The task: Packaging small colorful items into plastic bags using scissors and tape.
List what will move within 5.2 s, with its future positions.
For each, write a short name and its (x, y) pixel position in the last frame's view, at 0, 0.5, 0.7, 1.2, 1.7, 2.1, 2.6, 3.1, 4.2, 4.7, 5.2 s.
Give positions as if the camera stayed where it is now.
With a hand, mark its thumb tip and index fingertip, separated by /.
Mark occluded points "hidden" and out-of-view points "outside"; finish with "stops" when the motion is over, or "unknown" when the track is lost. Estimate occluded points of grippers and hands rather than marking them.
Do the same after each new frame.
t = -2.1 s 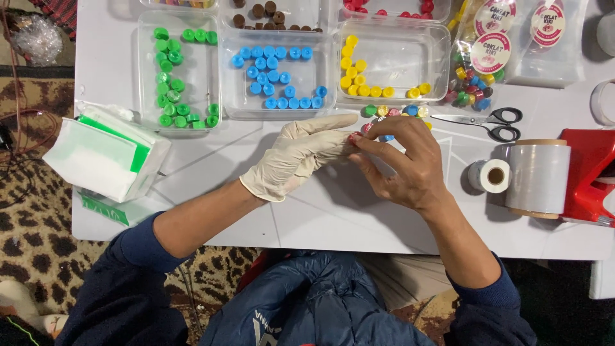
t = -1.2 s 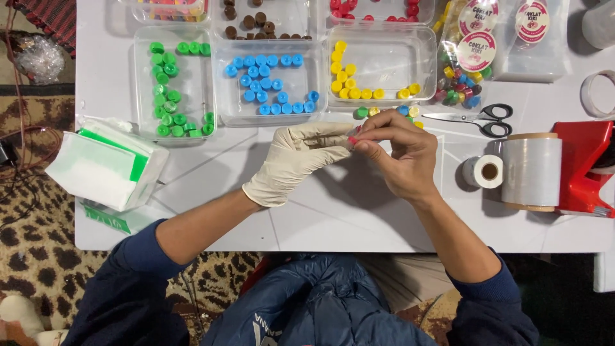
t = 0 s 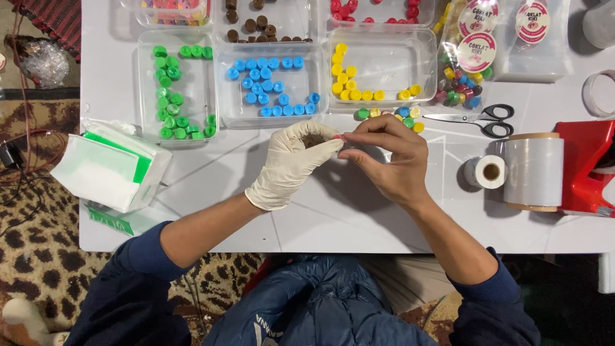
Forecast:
small red candy in clear wrap: (338, 137) (341, 139) (343, 142) (344, 144) (344, 140) (344, 148) (347, 159) (355, 147) (336, 129) (343, 147) (349, 123)
left hand: (350, 142)/(344, 137) (347, 144)/(342, 137) (352, 146)/(346, 138) (347, 148)/(341, 139) (348, 144)/(343, 136) (345, 144)/(346, 141) (356, 159)/(350, 113) (346, 146)/(338, 107) (338, 132)/(328, 102) (350, 142)/(340, 126) (350, 141)/(341, 121)
right hand: (340, 150)/(346, 132) (347, 147)/(351, 137) (357, 136)/(360, 136) (351, 145)/(354, 144) (348, 143)/(352, 138) (353, 140)/(355, 142) (347, 160)/(347, 147) (354, 151)/(355, 141) (344, 129)/(338, 124) (343, 148)/(343, 157) (353, 125)/(354, 125)

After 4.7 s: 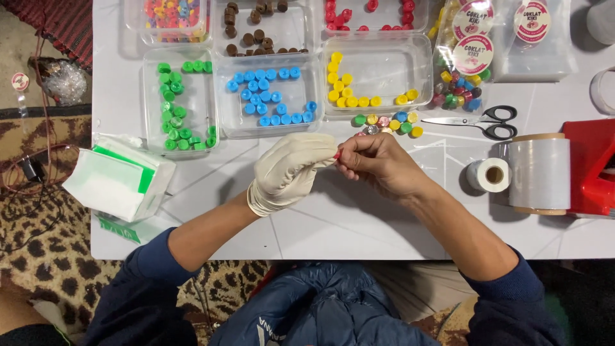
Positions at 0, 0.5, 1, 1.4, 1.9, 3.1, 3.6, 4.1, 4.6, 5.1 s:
small red candy in clear wrap: (337, 154) (342, 130) (332, 133) (336, 137) (333, 137) (333, 134) (337, 140) (339, 143) (338, 143) (337, 131)
left hand: (343, 148)/(332, 133) (344, 148)/(334, 128) (336, 135)/(330, 126) (335, 139)/(332, 131) (336, 140)/(335, 123) (334, 136)/(333, 123) (339, 144)/(338, 131) (341, 146)/(338, 130) (338, 148)/(333, 133) (336, 137)/(335, 122)
right hand: (339, 154)/(339, 164) (346, 132)/(347, 132) (340, 139)/(335, 137) (339, 144)/(342, 139) (340, 141)/(338, 143) (340, 140)/(340, 136) (339, 140)/(335, 134) (346, 136)/(345, 140) (341, 142)/(341, 155) (340, 133)/(332, 142)

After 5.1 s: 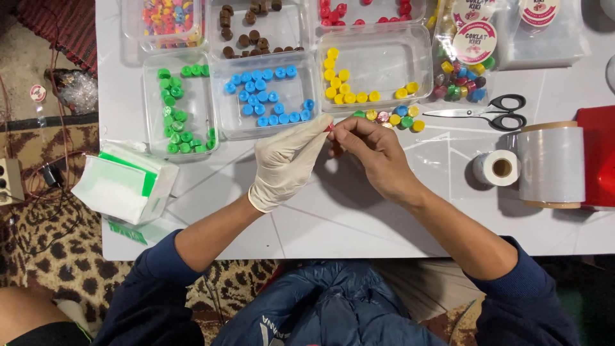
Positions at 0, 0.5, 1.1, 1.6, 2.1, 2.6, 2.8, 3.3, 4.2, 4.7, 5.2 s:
left hand: (328, 133)/(326, 119) (333, 144)/(332, 122) (335, 148)/(333, 130) (334, 149)/(337, 121) (329, 136)/(328, 119) (328, 134)/(327, 123) (329, 135)/(328, 125) (330, 134)/(329, 125) (326, 138)/(322, 129) (331, 140)/(328, 128) (329, 136)/(326, 124)
right hand: (331, 129)/(325, 139) (337, 138)/(333, 141) (336, 144)/(329, 148) (337, 134)/(338, 124) (336, 139)/(335, 129) (332, 139)/(328, 130) (332, 140)/(327, 133) (332, 138)/(330, 138) (332, 142)/(327, 135) (334, 140)/(329, 138) (331, 143)/(327, 131)

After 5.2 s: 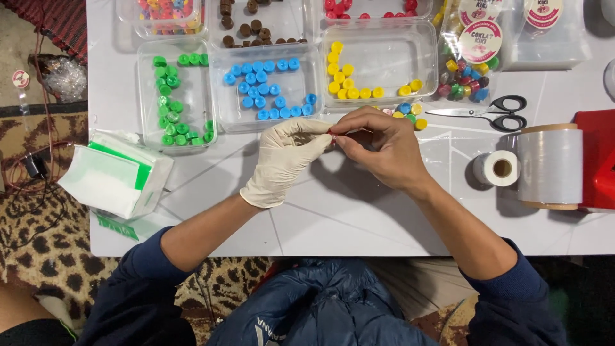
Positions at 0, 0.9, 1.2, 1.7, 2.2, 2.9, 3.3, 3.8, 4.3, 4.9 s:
small red candy in clear wrap: (332, 133) (337, 139) (336, 138) (337, 142) (353, 161) (357, 162) (357, 161) (358, 160) (358, 158) (356, 152)
piece of clear tape: hidden hidden hidden hidden hidden hidden hidden outside outside (609, 221)
left hand: (333, 133)/(330, 120) (340, 139)/(338, 127) (337, 137)/(333, 124) (338, 142)/(337, 129) (347, 164)/(354, 158) (351, 166)/(356, 157) (351, 166)/(356, 157) (351, 167)/(355, 156) (352, 165)/(356, 154) (352, 155)/(353, 146)
right hand: (337, 140)/(332, 128) (340, 143)/(339, 125) (341, 143)/(340, 126) (353, 129)/(352, 115) (582, 167)/(599, 151) outside outside outside outside outside

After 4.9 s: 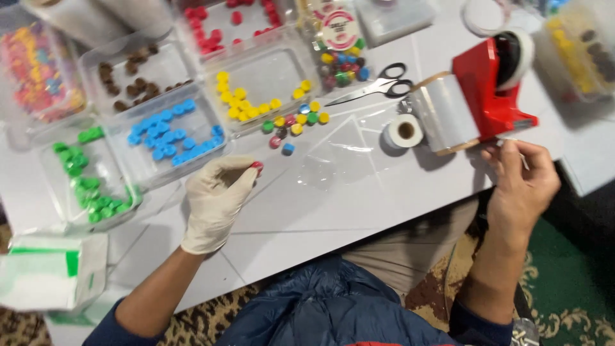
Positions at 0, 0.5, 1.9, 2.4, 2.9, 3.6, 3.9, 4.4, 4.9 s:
small red candy in clear wrap: (258, 166) (243, 164) (249, 175) (251, 178) (254, 177) (249, 177) (254, 179) stops
piece of clear tape: (502, 143) (316, 163) hidden hidden hidden hidden hidden hidden hidden
left hand: (255, 170)/(253, 162) (247, 165)/(240, 156) (249, 179)/(242, 170) (248, 181)/(239, 160) (256, 184)/(249, 155) (246, 171)/(242, 148) (257, 176)/(250, 152) (252, 177)/(244, 148) (245, 188)/(244, 177)
right hand: (510, 141)/(508, 147) (315, 171)/(314, 163) (257, 173)/(266, 151) (257, 173)/(261, 165) (255, 179)/(256, 173) (253, 179)/(249, 169) (254, 180)/(249, 170) (256, 180)/(248, 168) (265, 177)/(264, 166)

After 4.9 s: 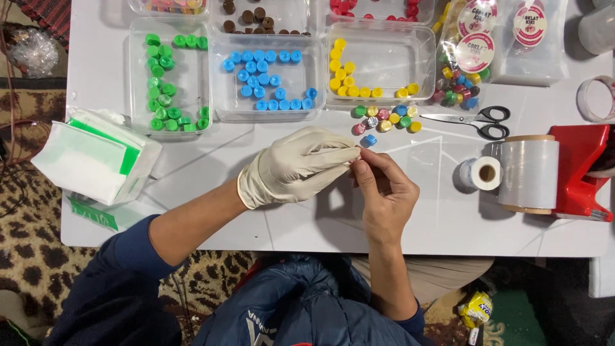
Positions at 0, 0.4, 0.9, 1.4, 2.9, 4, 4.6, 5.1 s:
small red candy in clear wrap: (356, 160) (352, 159) (349, 169) (351, 170) (344, 163) (352, 163) (348, 160) (348, 170)
left hand: (349, 165)/(358, 155) (344, 163)/(351, 157) (341, 172)/(346, 167) (348, 169)/(350, 169) (351, 156)/(351, 138) (356, 159)/(350, 145) (353, 168)/(351, 140) (349, 173)/(353, 148)
right hand: (359, 162)/(359, 151) (355, 161)/(354, 150) (356, 167)/(350, 156) (354, 167)/(349, 166) (341, 165)/(357, 145) (359, 163)/(358, 159) (349, 167)/(363, 155) (348, 172)/(358, 167)

